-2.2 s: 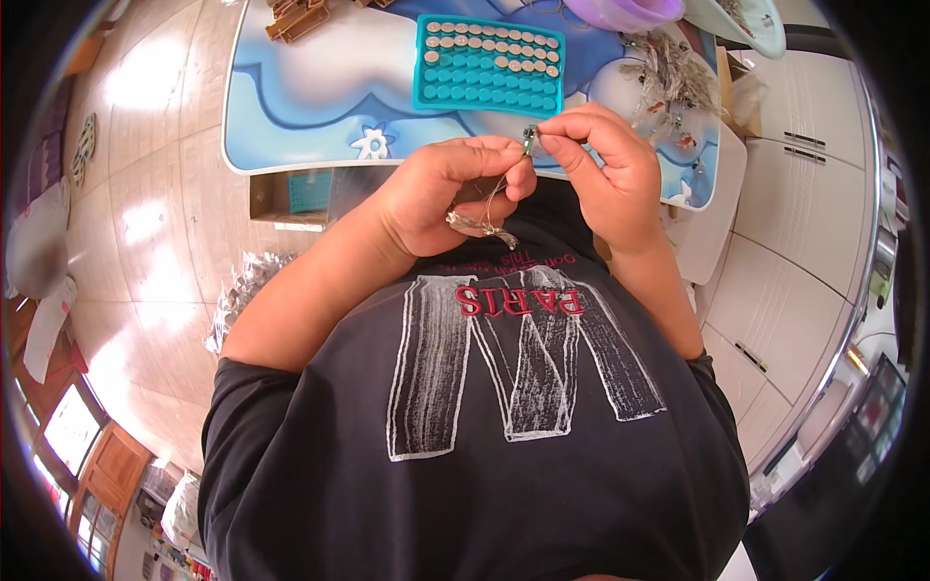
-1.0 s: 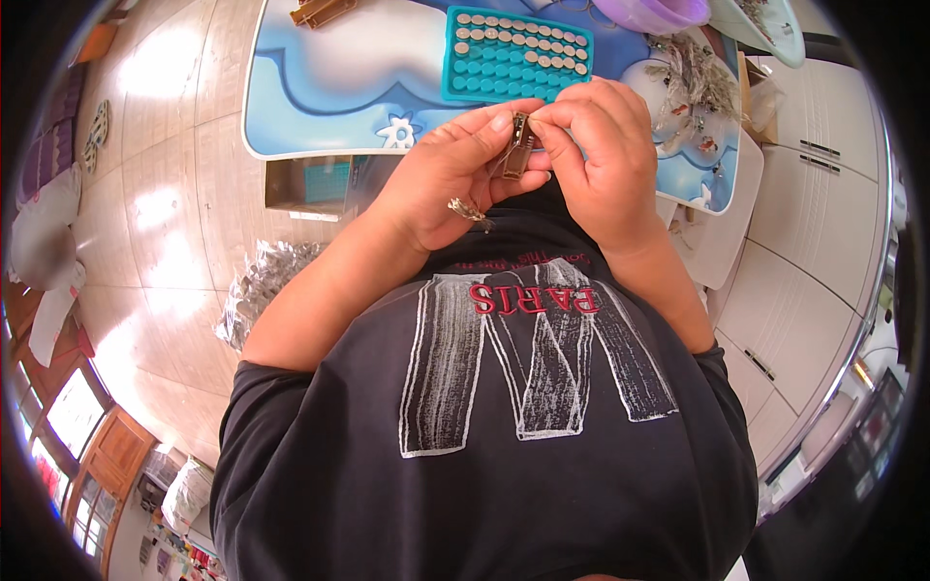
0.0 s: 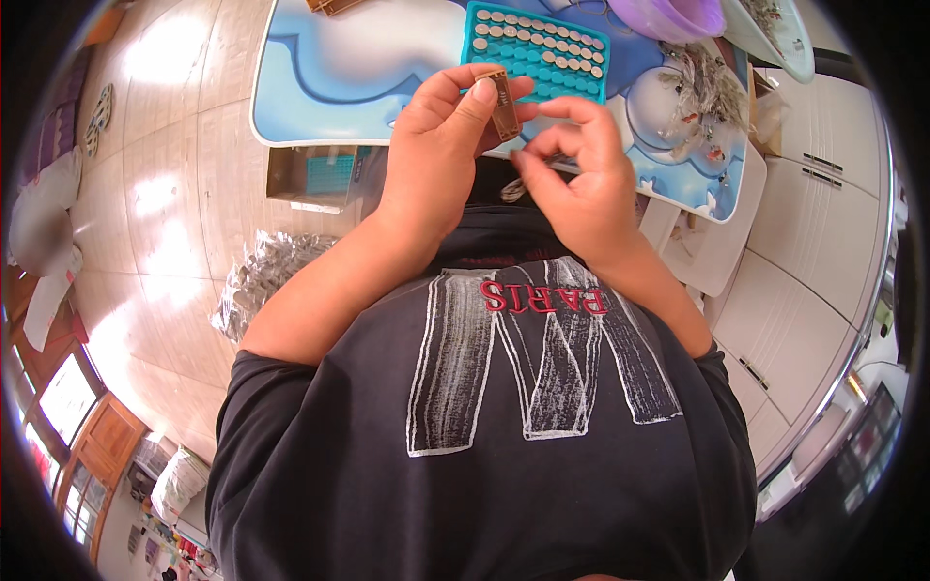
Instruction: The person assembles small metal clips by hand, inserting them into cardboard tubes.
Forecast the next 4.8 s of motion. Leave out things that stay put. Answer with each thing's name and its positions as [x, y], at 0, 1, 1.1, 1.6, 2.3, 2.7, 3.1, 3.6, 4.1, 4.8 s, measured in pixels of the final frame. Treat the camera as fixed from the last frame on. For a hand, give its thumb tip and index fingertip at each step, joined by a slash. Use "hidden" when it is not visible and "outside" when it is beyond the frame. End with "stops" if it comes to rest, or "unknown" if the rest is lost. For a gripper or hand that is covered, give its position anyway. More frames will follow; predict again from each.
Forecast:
LED wire string light with switch: [513, 189] [490, 181] [487, 180] [467, 163] [453, 143] [458, 142] [458, 142] hidden hidden hidden
brown cork-shaped battery casing: [501, 107] [493, 114] [490, 116] [463, 99] [455, 84] [456, 83] [453, 86] hidden hidden hidden
silver button battery: [480, 44] [480, 44] [480, 44] [480, 44] [456, 67] [459, 70] hidden hidden hidden hidden
silver button battery: [481, 29] [481, 29] [481, 29] [481, 29] [481, 29] [489, 31] [455, 61] hidden hidden hidden
left hand: [488, 80]/[502, 75] [474, 87]/[495, 85] [475, 88]/[496, 87] [450, 74]/[477, 69] [437, 56]/[464, 55] stops
right hand: [519, 161]/[544, 116] [504, 148]/[505, 124] [506, 145]/[506, 123] [503, 59]/[500, 45] [470, 76]/[477, 62] [503, 37]/[501, 26] [470, 68]/[475, 57] [517, 40]/[514, 21] [512, 52]/[508, 37] [515, 40]/[511, 25]

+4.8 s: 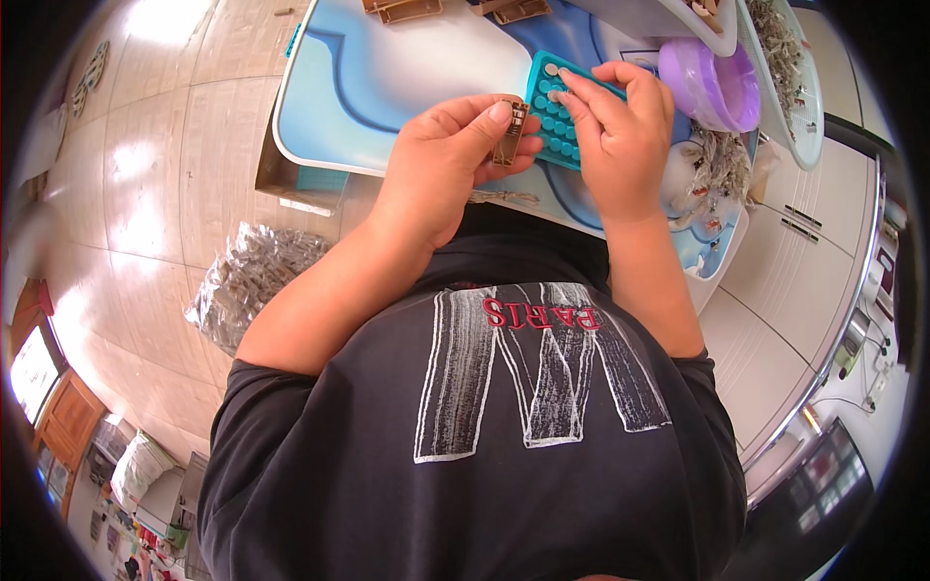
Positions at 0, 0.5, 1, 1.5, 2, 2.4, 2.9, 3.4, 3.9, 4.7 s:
LED wire string light with switch: hidden [505, 197] [499, 201] [481, 198] [470, 197] [462, 196] [455, 197] [531, 228] [540, 237] [557, 250]
brown cork-shaped battery casing: hidden [508, 137] [496, 136] [469, 136] [451, 135] [429, 128] [426, 134] [523, 164] [547, 176] [573, 186]
brown cork-shaped casing cover: hidden hidden [412, 11] [412, 11] [412, 11] [412, 11] [470, 53] [547, 187] [572, 193] [598, 209]
silver button battery: [554, 96] [521, 109] hidden hidden hidden hidden hidden hidden hidden hidden
right hand: [570, 97]/[573, 83] [535, 116]/[550, 109] [524, 126]/[521, 111] [496, 144]/[479, 102] [481, 126]/[461, 104] [445, 43]/[444, 32] [510, 65]/[509, 65] [567, 162]/[567, 157] [559, 208]/[587, 171] [594, 229]/[639, 139]

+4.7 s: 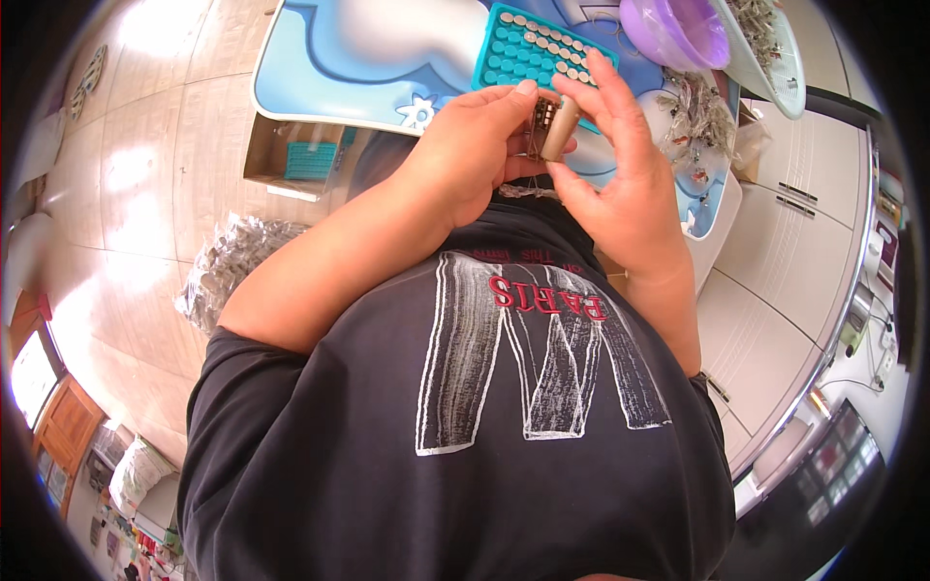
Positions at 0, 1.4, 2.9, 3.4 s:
LED wire string light with switch: [529, 192] [532, 213] hidden [516, 200]
brown cork-shaped battery casing: [539, 125] [572, 163] hidden [543, 152]
brown cork-shaped casing cover: [559, 129] [577, 157] hidden [549, 149]
small white plastic tabs: hidden hidden [730, 78] [635, 138]
left hand: [530, 84]/[557, 102] [564, 174]/[554, 159] unknown
right hand: [564, 161]/[592, 57] [598, 158]/[586, 140] [739, 68]/[734, 59] [647, 133]/[647, 120]

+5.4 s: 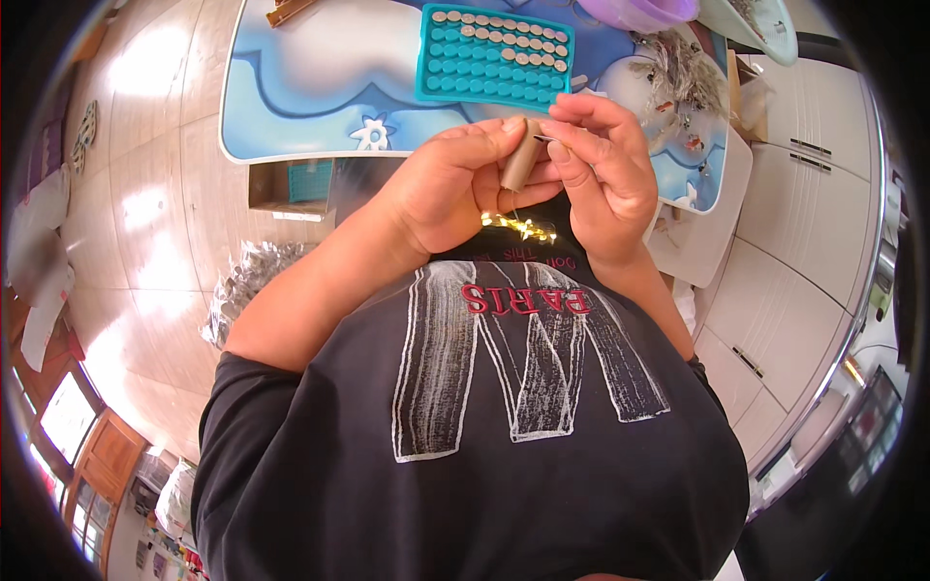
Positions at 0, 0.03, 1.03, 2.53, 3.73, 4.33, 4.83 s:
LED wire string light with switch: [517, 228] [516, 228] [514, 212] [735, 263] hidden hidden hidden
brown cork-shaped battery casing: [522, 157] [520, 157] [522, 155] [739, 198] hidden hidden hidden
brown cork-shaped casing cover: [523, 155] [522, 155] [523, 153] [739, 198] hidden hidden hidden
brown cork-shaped battery casing: hidden hidden hidden hidden [454, 76] [548, 125] [525, 123]
LED wire string light with switch: hidden hidden hidden hidden [650, 107] [665, 148] [548, 205]
left hand: [506, 115]/[549, 134] [505, 115]/[548, 134] [515, 119]/[554, 127] [413, 11]/outside [429, 43]/[468, 36] [594, 128]/[604, 137] [569, 121]/[581, 136]
right hand: [550, 148]/[547, 124] [549, 146]/[546, 122] [550, 143]/[556, 138] [765, 187]/[730, 164] [640, 118]/[659, 105] [672, 151]/[671, 128] [576, 200]/[579, 185]

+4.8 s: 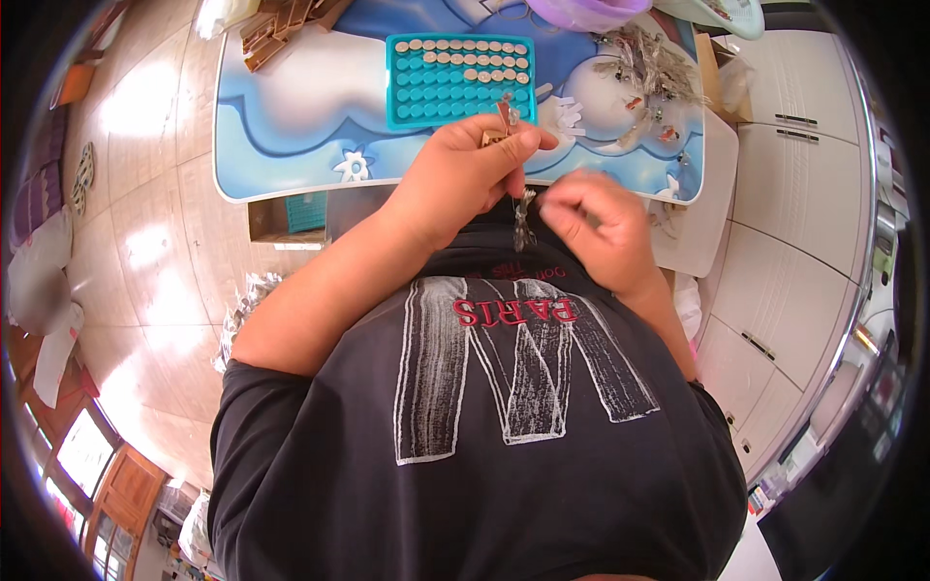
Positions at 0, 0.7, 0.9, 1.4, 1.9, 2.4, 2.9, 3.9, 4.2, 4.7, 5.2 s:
brown cork-shaped battery casing: [493, 139] [490, 146] [490, 148] [488, 153] [490, 159] [508, 169] [498, 167] [509, 135] [506, 154] [478, 218] [477, 200]
LED wire string light with switch: [523, 215] [521, 236] [527, 240] [526, 225] [537, 220] [502, 236] [503, 236] [492, 212] [476, 216] [484, 251] [486, 244]
left hand: [532, 131]/[549, 144] [533, 160]/[542, 181] [517, 144]/[533, 179] [521, 144]/[539, 174] [495, 133]/[515, 144] [486, 118]/[532, 123] [497, 129]/[532, 132] [505, 101]/[528, 101] [508, 121]/[531, 126] [490, 192]/[506, 196] [486, 178]/[503, 176]
right hand: [551, 207]/[552, 192] [544, 160]/[554, 150] [539, 163]/[548, 156] [547, 158]/[557, 146] [567, 139]/[576, 134] [528, 148]/[535, 138] [522, 151]/[529, 138] [509, 180]/[519, 163] [599, 188]/[606, 184] [663, 193]/[652, 195] [658, 183]/[648, 187]

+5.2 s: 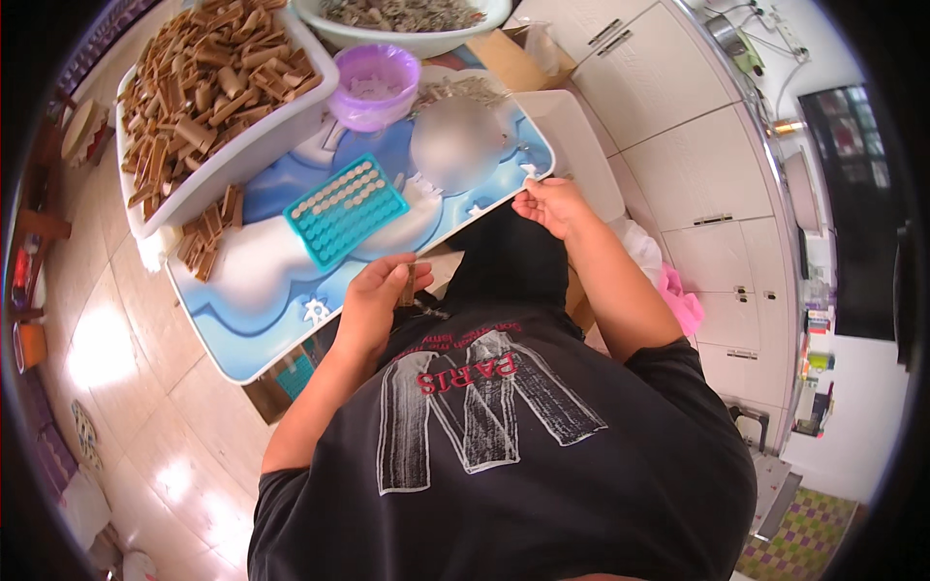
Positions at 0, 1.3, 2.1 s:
brown cork-shaped battery casing: [407, 285] [450, 213] [496, 107]
LED wire string light with switch: [433, 309] [474, 242] [529, 154]
left hand: [402, 266]/[414, 257] [444, 188]/[450, 183] [489, 79]/[484, 79]
right hand: [526, 178]/[522, 187] [729, 154]/[731, 155] [751, 117]/[775, 139]

